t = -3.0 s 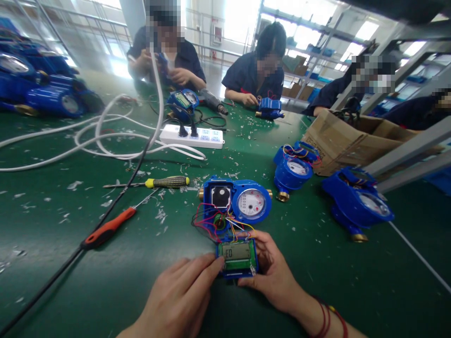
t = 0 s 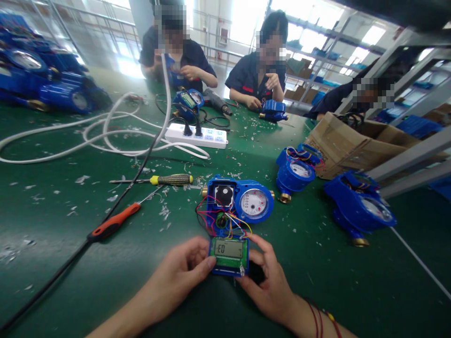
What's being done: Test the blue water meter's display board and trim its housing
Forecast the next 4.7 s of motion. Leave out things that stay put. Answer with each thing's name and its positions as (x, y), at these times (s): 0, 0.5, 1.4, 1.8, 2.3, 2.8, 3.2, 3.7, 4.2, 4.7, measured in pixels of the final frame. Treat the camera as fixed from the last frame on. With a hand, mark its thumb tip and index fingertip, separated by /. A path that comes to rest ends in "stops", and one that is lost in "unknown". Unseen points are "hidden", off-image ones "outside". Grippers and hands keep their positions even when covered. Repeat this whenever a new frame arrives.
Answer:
LCD display board in blue housing: (229, 255) (227, 257) (234, 259) (228, 265) (226, 268) (193, 228) (188, 223) (188, 223) (191, 223) (242, 267)
left hand: (217, 257)/(216, 261) (215, 258)/(212, 264) (211, 261)/(219, 268) (207, 260)/(210, 243) (203, 263)/(213, 251) (197, 233)/(205, 258) (191, 228)/(203, 257) (194, 231)/(206, 244) (195, 231)/(209, 238) (217, 272)/(232, 246)
right hand: (238, 277)/(249, 236) (238, 279)/(247, 237) (246, 294)/(250, 240) (244, 311)/(242, 247) (251, 283)/(240, 252) (235, 272)/(231, 266) (233, 274)/(229, 272) (234, 238)/(227, 229) (223, 219)/(218, 217) (256, 249)/(234, 245)

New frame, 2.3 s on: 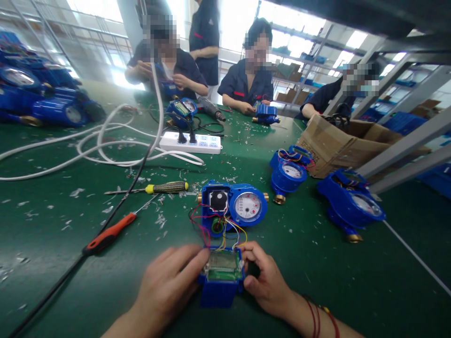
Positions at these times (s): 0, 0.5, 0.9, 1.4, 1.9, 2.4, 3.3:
LCD display board in blue housing: (223, 272) (189, 235) (183, 230) (184, 230) (187, 230) (238, 270) (205, 271)
left hand: (200, 269)/(210, 256) (193, 240)/(202, 264) (187, 235)/(199, 263) (190, 237)/(202, 250) (191, 238)/(205, 243) (214, 277)/(227, 250) (209, 271)/(213, 251)
right hand: (246, 286)/(236, 256) (232, 276)/(228, 271) (230, 278)/(226, 276) (228, 242)/(221, 233) (217, 223)/(213, 222) (249, 251)/(229, 249) (222, 279)/(231, 244)

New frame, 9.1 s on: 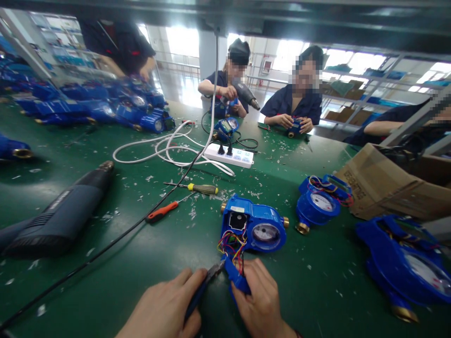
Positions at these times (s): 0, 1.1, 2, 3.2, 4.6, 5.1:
blue-handled cutting pliers: (204, 285) (214, 274) (215, 275) (213, 274) (214, 266) (217, 265)
left hand: (191, 306)/(208, 277) (194, 302)/(212, 277) (187, 296)/(208, 268) (187, 304)/(209, 270) (190, 292)/(209, 262) (187, 289)/(212, 264)
right hand: (239, 276)/(232, 275) (243, 276)/(234, 273) (244, 275)/(237, 276) (245, 274)/(239, 273) stops

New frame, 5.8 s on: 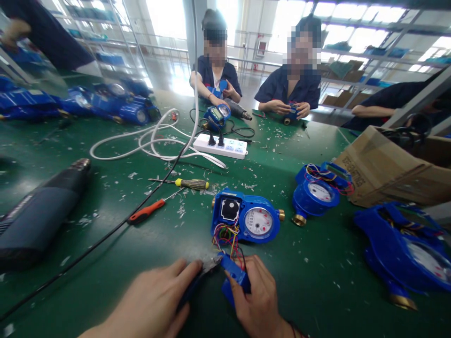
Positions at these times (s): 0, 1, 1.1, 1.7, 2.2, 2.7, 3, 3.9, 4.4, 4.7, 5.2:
LCD display board in blue housing: (235, 276) (234, 276) (234, 276) (234, 276) (233, 276) (232, 275) (233, 274) (230, 276) (225, 270) (226, 269) (227, 280)
blue-handled cutting pliers: (199, 278) (199, 277) (199, 278) (198, 281) (196, 281) (154, 260) (154, 260) (154, 260) (154, 260) (154, 260) (163, 256)
left hand: (176, 299)/(199, 270) (174, 298)/(199, 273) (176, 296)/(200, 271) (184, 297)/(205, 273) (182, 296)/(201, 271) (194, 263)/(207, 248) (208, 259)/(222, 254) (210, 252)/(213, 257) (214, 267)/(217, 259) (204, 255)/(206, 235) (165, 263)/(163, 243)
right hand: (239, 272)/(233, 274) (239, 277)/(230, 274) (239, 274)/(232, 274) (239, 274)/(232, 276) (239, 272)/(233, 276) (239, 274)/(232, 274) (238, 275)/(232, 275) (228, 272)/(233, 269) (228, 273)/(231, 255) (229, 273)/(229, 271) (235, 282)/(235, 275)

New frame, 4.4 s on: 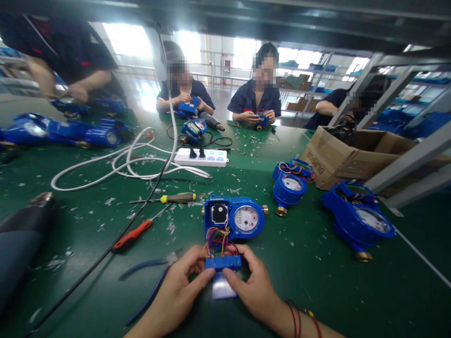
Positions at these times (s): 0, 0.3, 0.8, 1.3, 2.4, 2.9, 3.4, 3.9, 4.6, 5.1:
LCD display board in blue housing: (223, 269) (224, 268) (226, 278) (223, 279) stops
blue-handled cutting pliers: (155, 275) (155, 275) (159, 272) (192, 323) (194, 314) (185, 313) (190, 290) (197, 315) (198, 317) (201, 316)
left hand: (213, 270)/(215, 262) (201, 262)/(201, 243) (163, 282)/(156, 263) (191, 336)/(201, 297) outside/(205, 290) (173, 330)/(196, 281) (179, 295)/(203, 268) (188, 333)/(207, 284) outside/(207, 293) outside/(207, 296)
right hand: (227, 272)/(227, 254) (228, 271)/(227, 269) (234, 278)/(232, 271) (231, 283)/(227, 278) (232, 287)/(227, 284) (228, 283)/(227, 284) (231, 278)/(228, 273) (232, 279)/(229, 275) (233, 286)/(229, 279) (234, 285)/(230, 279)

